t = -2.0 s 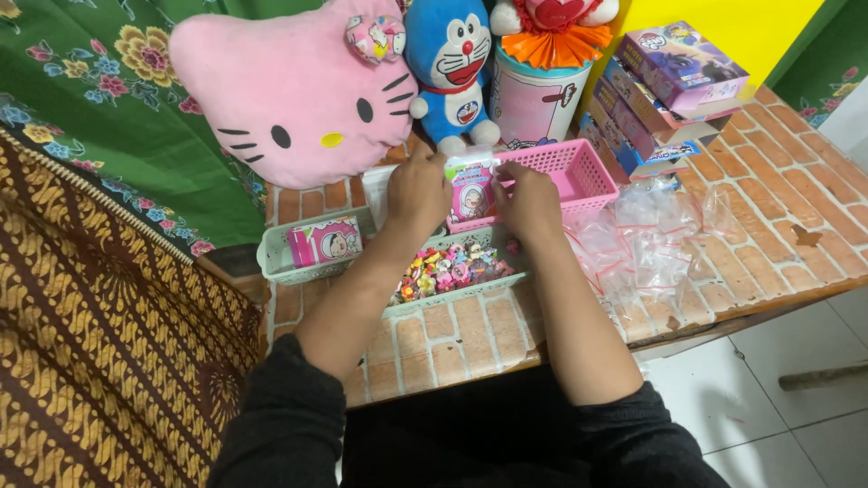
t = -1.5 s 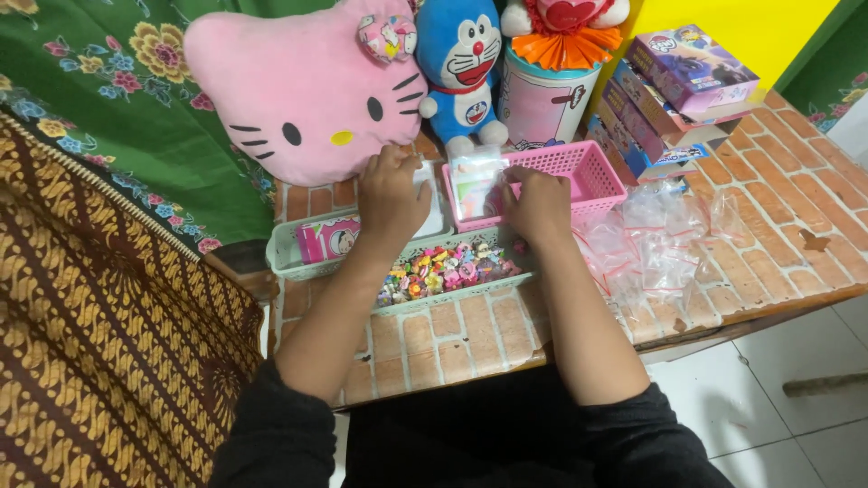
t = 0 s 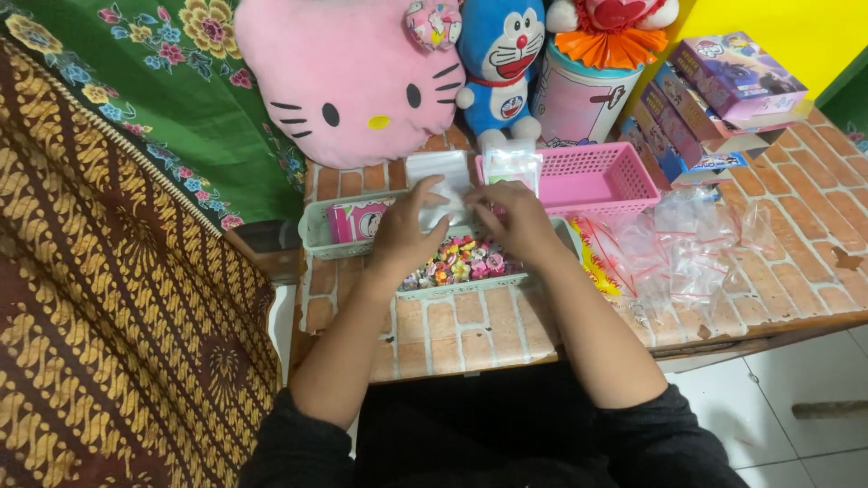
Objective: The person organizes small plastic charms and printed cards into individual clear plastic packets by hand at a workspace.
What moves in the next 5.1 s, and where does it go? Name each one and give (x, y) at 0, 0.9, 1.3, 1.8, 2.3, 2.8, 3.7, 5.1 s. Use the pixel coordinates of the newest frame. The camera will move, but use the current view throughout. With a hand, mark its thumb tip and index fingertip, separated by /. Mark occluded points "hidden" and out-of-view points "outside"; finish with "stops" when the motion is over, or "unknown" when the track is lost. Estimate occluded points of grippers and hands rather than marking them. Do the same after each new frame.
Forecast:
clear plastic sleeve: (452, 206) (455, 213) (457, 219) (466, 227) (461, 218) (463, 216) (479, 215) (462, 226)
left hand: (444, 223)/(442, 179) (436, 200)/(435, 198) (436, 201)/(447, 205) (452, 215)/(458, 201) (445, 209)/(441, 190) (446, 212)/(452, 199) (460, 227)/(466, 223) (449, 231)/(446, 205)
right hand: (474, 209)/(464, 202) (478, 198)/(477, 200) (473, 210)/(479, 206) (475, 215)/(459, 204) (488, 210)/(472, 188) (492, 209)/(465, 202) (498, 192)/(475, 195) (492, 220)/(471, 207)

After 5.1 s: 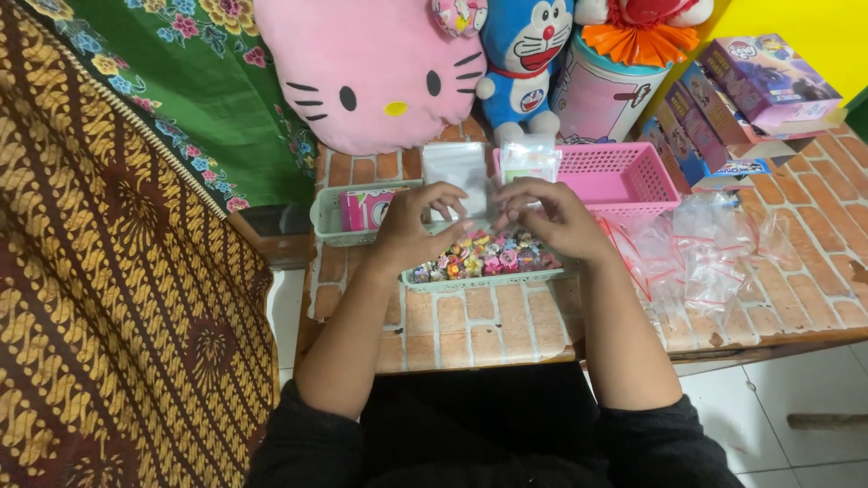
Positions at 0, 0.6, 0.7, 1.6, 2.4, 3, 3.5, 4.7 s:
clear plastic sleeve: (480, 222) (481, 229) (470, 229) (382, 302) (388, 296) (427, 228) (424, 231) (435, 250)
pink cartoon printed card: (369, 210) (369, 210) (369, 210) (359, 207) (401, 179) (476, 210) (476, 203) (532, 177)
left hand: (466, 227)/(464, 201) (456, 249)/(461, 235) (444, 254)/(448, 238) (387, 283)/(371, 284) (385, 279)/(372, 282) (433, 216)/(418, 215) (424, 219)/(407, 217) (458, 249)/(444, 240)
right hand: (512, 218)/(491, 204) (505, 234)/(484, 206) (503, 233)/(482, 206) (388, 214)/(385, 191) (428, 192)/(427, 166) (505, 222)/(513, 199) (507, 213)/(508, 177) (535, 192)/(567, 167)

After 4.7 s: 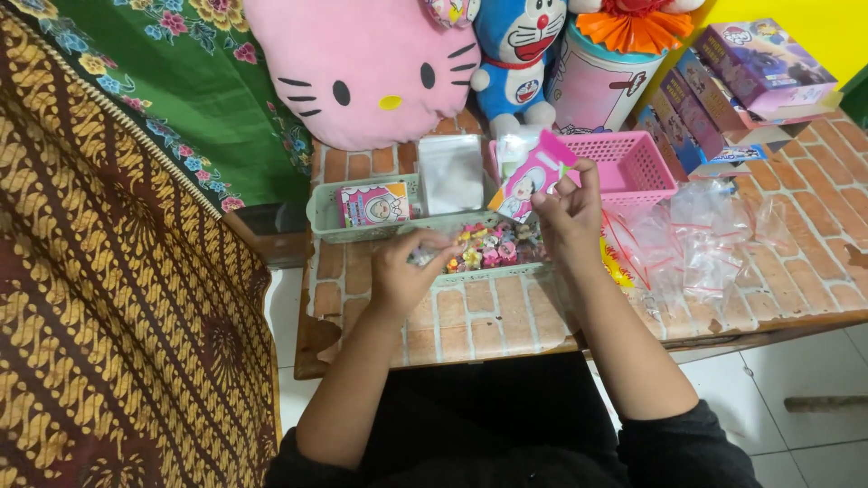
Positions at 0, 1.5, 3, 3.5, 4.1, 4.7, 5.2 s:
clear plastic sleeve: (434, 253) (442, 242) (443, 252) (460, 251) (467, 254) (468, 254) (464, 229)
pink cartoon printed card: (532, 178) (489, 220) (463, 243) (469, 249) (476, 251) (473, 252) (469, 226)
left hand: (457, 252)/(443, 242) (464, 255)/(450, 246) (461, 254)/(446, 248) (463, 258)/(451, 251) (457, 259)/(459, 250) (467, 267)/(466, 233) (444, 244)/(430, 217)
right hand: (534, 192)/(567, 165) (487, 234)/(501, 233) (494, 226)/(488, 225) (498, 237)/(489, 238) (494, 245)/(483, 236) (494, 247)/(482, 238) (503, 232)/(506, 218)

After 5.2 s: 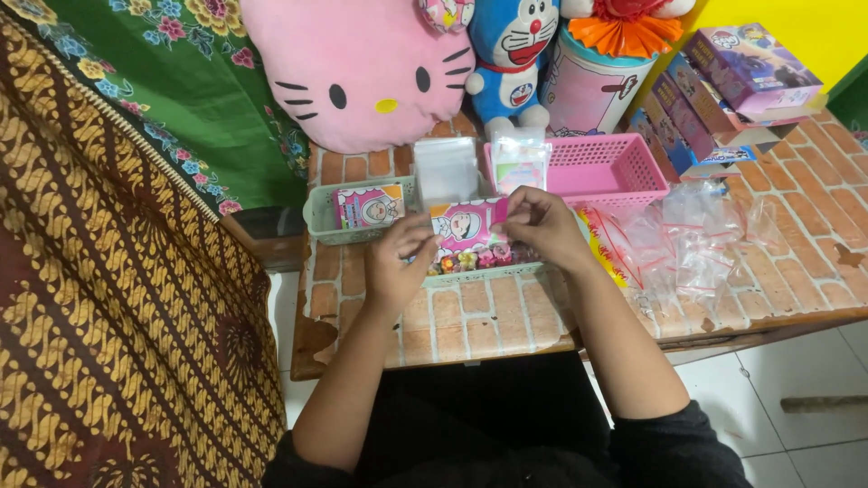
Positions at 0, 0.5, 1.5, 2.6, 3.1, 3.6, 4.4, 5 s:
clear plastic sleeve: (462, 228) (471, 230) (478, 237) (470, 229) (470, 233) (468, 222) (476, 214) (476, 219)
left hand: (444, 243)/(429, 216) (444, 242)/(435, 216) (447, 245)/(439, 224) (440, 238)/(431, 217) (438, 241)/(429, 224) (447, 248)/(430, 224) (449, 200)/(447, 191) (450, 201)/(444, 192)
right hand: (501, 231)/(504, 216) (483, 237)/(505, 249) (479, 230)/(487, 237) (477, 246)/(490, 259) (480, 255)/(490, 262) (489, 226)/(491, 218) (523, 202)/(503, 195) (509, 218)/(505, 206)

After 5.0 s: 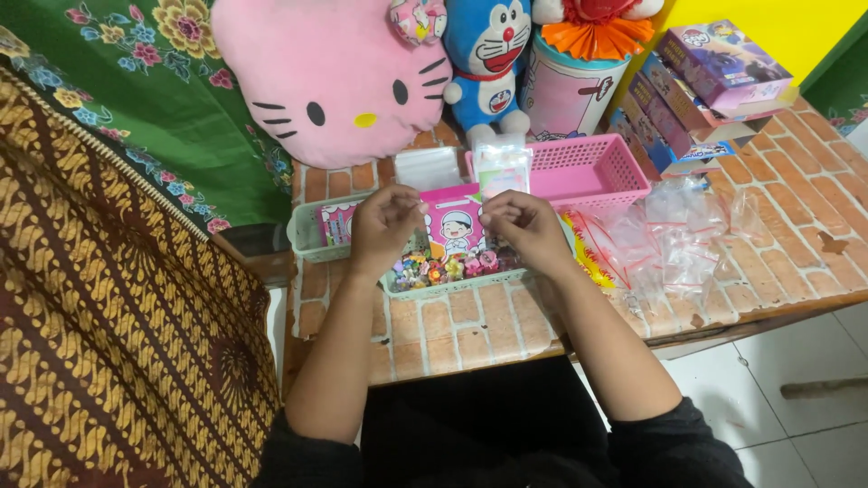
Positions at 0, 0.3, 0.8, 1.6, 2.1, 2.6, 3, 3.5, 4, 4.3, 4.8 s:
clear plastic sleeve: (454, 225) (458, 217) (463, 216) (462, 218) (462, 204) (461, 201) (481, 204) (477, 208) (510, 180) (511, 180) (506, 173)
pink cartoon printed card: (454, 225) (458, 217) (463, 215) (462, 218) (462, 204) (465, 203) (481, 202) (477, 208) (510, 182) (511, 183) (506, 177)
left hand: (427, 209)/(421, 200) (432, 209)/(417, 192) (452, 222)/(454, 217) (424, 207)/(433, 211) (428, 201)/(442, 193) (457, 226)/(420, 165) (461, 227)/(462, 211) (452, 221)/(458, 208) (486, 181)/(496, 162) (481, 177)/(487, 158) (474, 176)/(480, 161)
right hand: (486, 222)/(481, 210) (490, 217)/(488, 211) (462, 239)/(459, 234) (493, 213)/(489, 205) (490, 211)/(487, 205) (492, 221)/(494, 225) (465, 230)/(471, 227) (504, 202)/(506, 195) (541, 176)/(546, 166) (537, 186)/(546, 169) (529, 195)/(527, 196)

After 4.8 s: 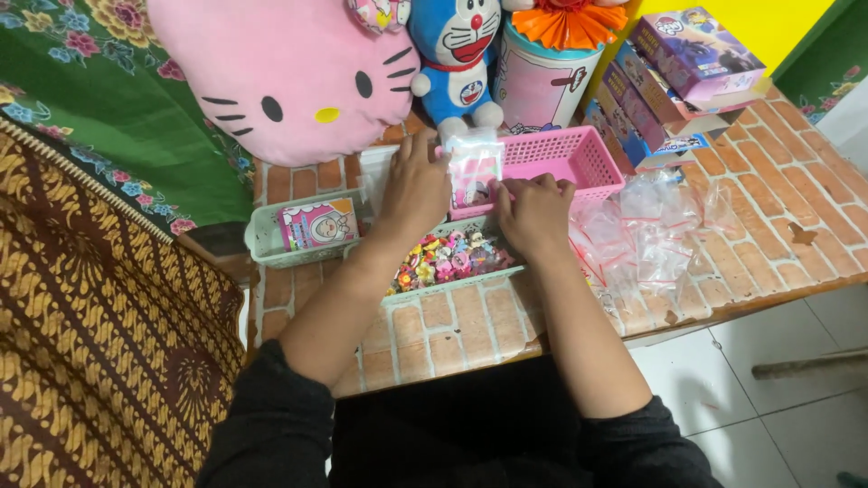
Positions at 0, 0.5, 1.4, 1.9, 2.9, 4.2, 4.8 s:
clear plastic sleeve: (473, 171) (452, 159) stops
pink cartoon printed card: (473, 175) (453, 163) stops
clear plastic sleeve: hidden (408, 189) (389, 187) (396, 188) (396, 191) (395, 207) (400, 205)
left hand: (442, 174)/(447, 158) (391, 172)/(391, 153) (370, 191)/(368, 172) (378, 185)/(380, 182) (393, 191)/(378, 193) (392, 209)/(387, 195) (393, 204)/(392, 175)
right hand: (500, 192)/(498, 193) (468, 198)/(466, 182) (418, 190)/(413, 190) (428, 178)/(417, 174) (417, 188)/(415, 190) (412, 201)/(395, 202) (426, 206)/(402, 188)

